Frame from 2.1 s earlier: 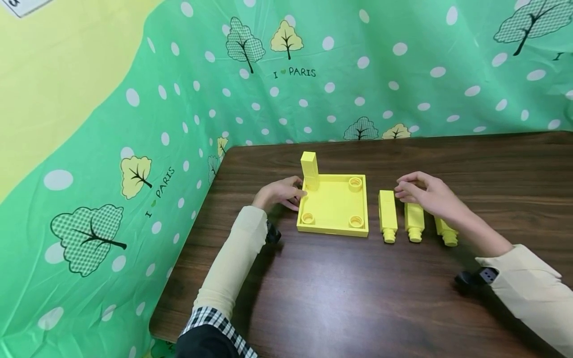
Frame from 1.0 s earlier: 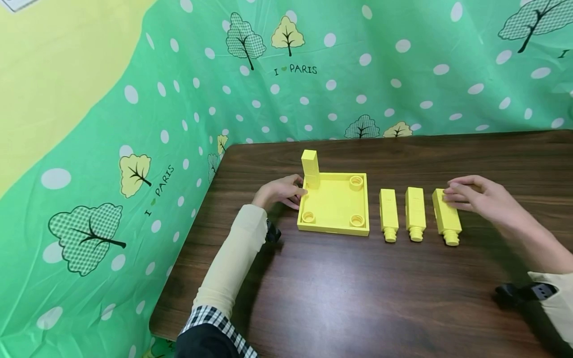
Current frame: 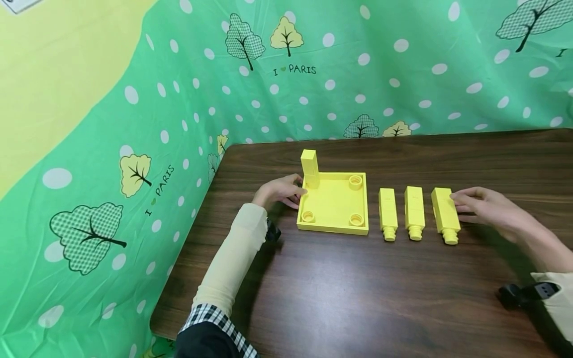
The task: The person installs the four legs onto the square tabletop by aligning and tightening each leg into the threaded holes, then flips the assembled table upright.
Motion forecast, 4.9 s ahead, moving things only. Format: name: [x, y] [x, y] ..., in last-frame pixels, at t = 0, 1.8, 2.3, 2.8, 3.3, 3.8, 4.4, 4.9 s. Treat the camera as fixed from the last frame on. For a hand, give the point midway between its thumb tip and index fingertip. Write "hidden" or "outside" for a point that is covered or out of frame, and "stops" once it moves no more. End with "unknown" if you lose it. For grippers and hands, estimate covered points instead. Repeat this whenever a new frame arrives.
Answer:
yellow square table leg: [446, 215] hidden [455, 209] [452, 200] [442, 191] [431, 185] [412, 177] [398, 169]

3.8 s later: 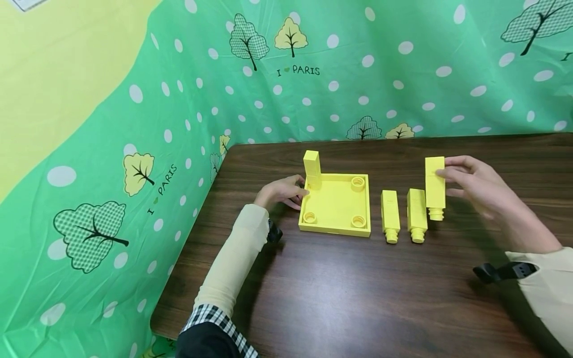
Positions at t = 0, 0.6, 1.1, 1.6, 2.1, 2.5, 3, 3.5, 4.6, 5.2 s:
yellow square table leg: [435, 187] [417, 179] [403, 170] [389, 164] [373, 161] [365, 162] [360, 165] stops
right hand: [449, 168] [431, 158] [419, 149] [407, 146] [390, 147] [382, 146] [376, 151] [376, 158] [371, 145] [372, 150]

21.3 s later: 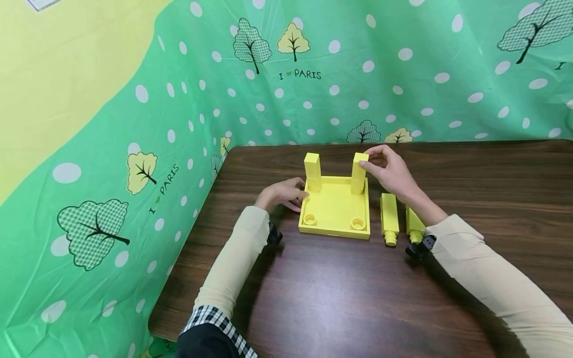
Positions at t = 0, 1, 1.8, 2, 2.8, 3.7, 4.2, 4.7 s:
right hand: [373, 158] [373, 158] [373, 157] [373, 158] [373, 157] [407, 164] [421, 171] [437, 179]

